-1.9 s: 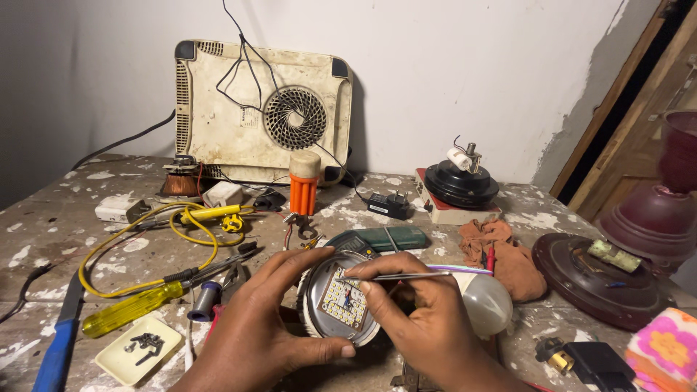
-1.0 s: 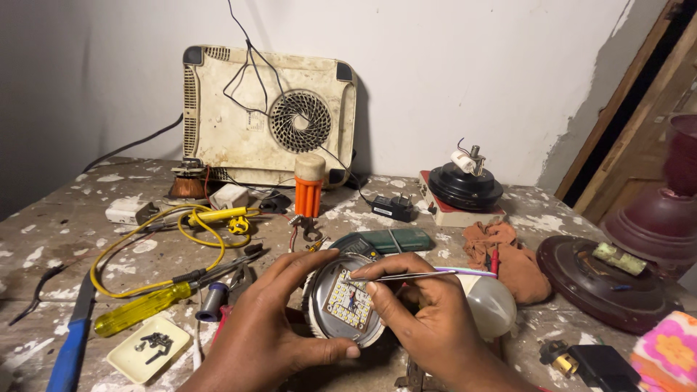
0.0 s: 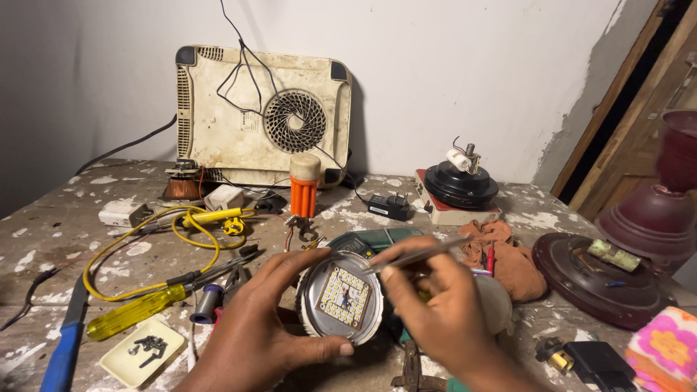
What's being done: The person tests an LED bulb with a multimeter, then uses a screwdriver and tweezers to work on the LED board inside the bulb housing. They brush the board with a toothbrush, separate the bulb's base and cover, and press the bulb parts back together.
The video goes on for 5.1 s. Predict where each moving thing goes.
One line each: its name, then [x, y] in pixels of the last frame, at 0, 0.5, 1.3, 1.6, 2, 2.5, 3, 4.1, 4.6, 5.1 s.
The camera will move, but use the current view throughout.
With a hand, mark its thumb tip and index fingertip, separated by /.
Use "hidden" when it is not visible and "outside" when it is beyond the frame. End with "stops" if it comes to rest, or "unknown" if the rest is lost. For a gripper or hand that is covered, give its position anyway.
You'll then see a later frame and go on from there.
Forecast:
round LED board plate: [343, 296] [328, 279] [336, 298] [337, 305] [338, 308] [325, 277] [316, 270] [313, 265] stops
bulb housing cup: [337, 302] [323, 286] [330, 303] [331, 308] [332, 311] [322, 288] [316, 291] [313, 287] stops
metal tweezers: [419, 255] [415, 252] [405, 257] [402, 260] [400, 259] [410, 254] [408, 268] [403, 287] [406, 279] [405, 287]
left hand: [348, 353]/[325, 250] [336, 326]/[307, 233] [337, 351]/[324, 257] [336, 359]/[329, 263] [335, 363]/[332, 266] [329, 324]/[302, 235] [315, 307]/[293, 237] [324, 298]/[290, 240] [324, 296]/[283, 244] [325, 297]/[279, 245]
right hand: [387, 275]/[383, 261] [402, 257]/[395, 250] [393, 255]/[386, 265] [391, 255]/[385, 270] [388, 258]/[383, 269] [391, 253]/[385, 264] [381, 277]/[373, 266] [369, 287]/[376, 279] stops

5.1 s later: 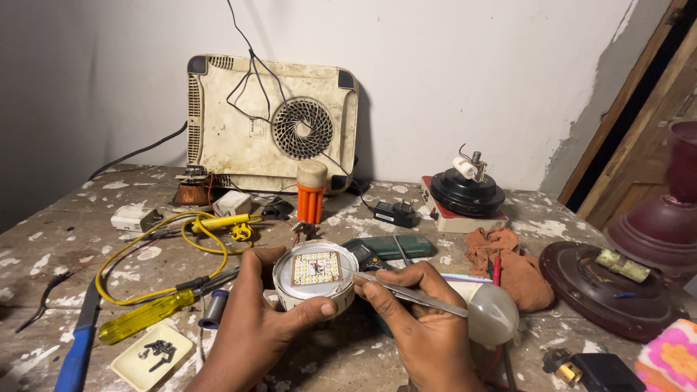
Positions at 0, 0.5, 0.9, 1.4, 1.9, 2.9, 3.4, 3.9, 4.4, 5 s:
round LED board plate: [316, 269] [324, 272] [321, 271] [318, 264] [325, 273] [348, 287] [375, 261] [384, 248] [391, 242] [401, 235]
bulb housing cup: [316, 292] [323, 293] [321, 293] [323, 291] [329, 313] [345, 310] [341, 305] [309, 279] [292, 274] [296, 270]
metal tweezers: [411, 294] [418, 275] [424, 282] [417, 274] [438, 282] [413, 303] [441, 300] [459, 294] [462, 302] [473, 291]
left hand: [331, 303]/[286, 251] [340, 310]/[292, 249] [335, 303]/[288, 248] [327, 291]/[294, 249] [300, 270]/[299, 269] [328, 337]/[327, 265] [345, 354]/[323, 247] [333, 315]/[286, 237] [312, 301]/[261, 234] [314, 303]/[266, 232]
right hand: [374, 289]/[384, 283] [388, 269]/[391, 264] [391, 277]/[393, 274] [388, 270]/[392, 264] [406, 259]/[387, 251] [380, 286]/[386, 271] [404, 271]/[412, 258] [408, 260]/[409, 267] [413, 259]/[414, 267] [426, 253]/[423, 258]

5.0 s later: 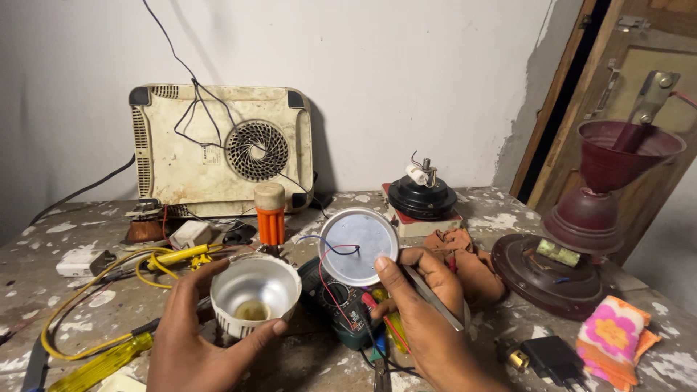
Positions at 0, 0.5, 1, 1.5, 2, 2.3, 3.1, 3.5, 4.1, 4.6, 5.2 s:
round LED board plate: [358, 247] [333, 273] [327, 275] [322, 272] [326, 275] [336, 265] [324, 288] [313, 304] [290, 298] [270, 288] [281, 298]
bulb housing cup: [256, 296] [260, 291] [258, 298] [256, 302] [277, 322] [276, 365] [267, 365] stops
metal tweezers: [429, 294] [397, 321] [392, 325] [387, 323] [387, 324] [395, 317] [406, 302] [397, 304] [381, 286] [359, 329] [333, 378]
left hand: [279, 326]/[223, 261] [280, 331]/[228, 258] [266, 336]/[228, 264] [257, 318]/[230, 265] [288, 365]/[269, 283] [279, 379]/[284, 320] [301, 346]/[265, 263] [321, 369]/[278, 261] [309, 348]/[260, 262] [292, 331]/[236, 253] [302, 347]/[250, 262]
right hand: [383, 263]/[381, 268] [358, 290]/[370, 291] [353, 290]/[365, 283] [346, 288]/[358, 281] [352, 288]/[362, 277] [359, 282]/[373, 270] [358, 289]/[353, 291] [348, 295]/[347, 302] [366, 289]/[349, 276] [372, 352]/[350, 336] [346, 382]/[342, 365]

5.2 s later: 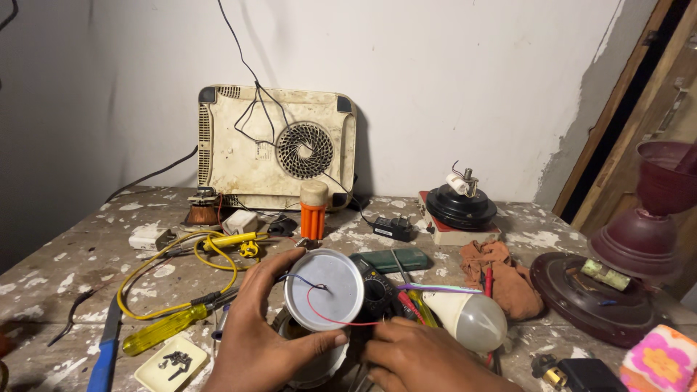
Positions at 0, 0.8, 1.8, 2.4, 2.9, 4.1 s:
purple toothbrush: [438, 289] [436, 270] [401, 274] [391, 287] [394, 273] [373, 303]
left hand: [341, 338]/[299, 253] [348, 351]/[311, 256] [334, 332]/[287, 249] stops
right hand: [377, 380]/[373, 363] [441, 278]/[438, 267] [396, 288]/[398, 282] [387, 303]/[391, 300] [400, 291]/[399, 288] [377, 320]/[373, 312]

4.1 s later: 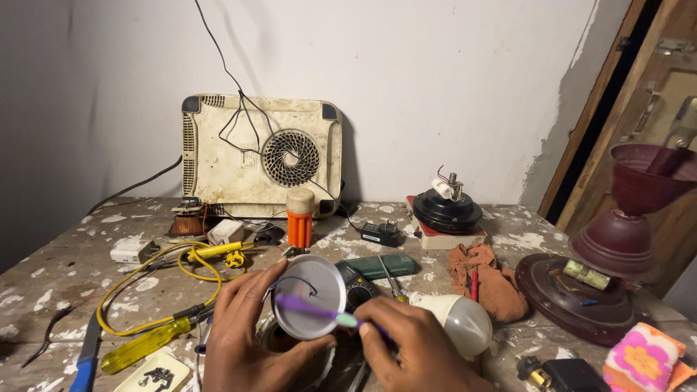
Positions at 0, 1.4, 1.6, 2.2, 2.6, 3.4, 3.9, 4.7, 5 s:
round LED board plate: [308, 296] [291, 285] [300, 290] [300, 290] [303, 293] [319, 311] [338, 295] [319, 277] [303, 281]
purple toothbrush: [340, 318] [370, 310] [382, 303] [385, 292] [383, 299] [361, 287] [376, 273] [350, 306] [360, 293]
left hand: [325, 342]/[279, 261] [313, 331]/[257, 255] [320, 335]/[266, 261] [320, 335]/[270, 260] [323, 339]/[275, 259] [311, 335]/[307, 292] [316, 311]/[287, 267] [289, 309]/[285, 286] [282, 305]/[278, 285]
right hand: [364, 328]/[360, 320] [395, 315]/[391, 310] [405, 308]/[405, 309] [408, 299]/[404, 297] [405, 305]/[404, 310] [354, 326]/[353, 308] [365, 301]/[358, 291] [364, 314]/[358, 310] [373, 304]/[363, 314]

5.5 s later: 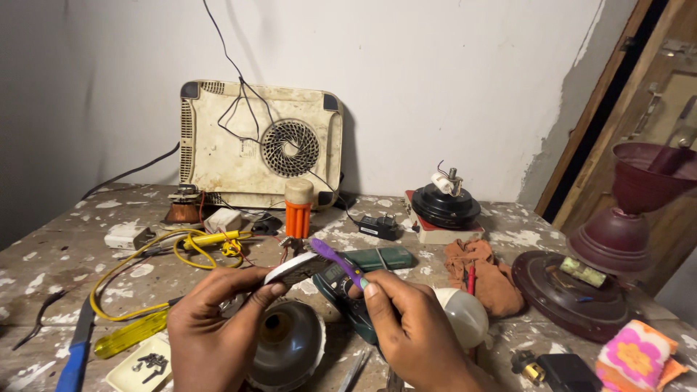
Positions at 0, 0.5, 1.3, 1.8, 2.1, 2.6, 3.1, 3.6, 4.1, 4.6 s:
purple toothbrush: [357, 279] [356, 280] [360, 279] [348, 293] [365, 279] [362, 280] [364, 278] [372, 271] [384, 265] [371, 268]
left hand: [276, 290]/[271, 275] [278, 293]/[275, 275] [274, 292]/[272, 275] [281, 292]/[277, 276] [280, 294]/[278, 280] [278, 291]/[274, 278] [279, 291]/[276, 277] [281, 289]/[278, 277] [278, 281]/[277, 270] [264, 277]/[265, 264]
right hand: [368, 287]/[356, 296] [369, 288]/[361, 296] [369, 288]/[363, 295] [361, 304]/[352, 309] [373, 287]/[363, 297] [372, 288]/[363, 292] [372, 286]/[361, 291] [380, 280]/[370, 281] [395, 273]/[393, 264] [379, 275]/[376, 269]

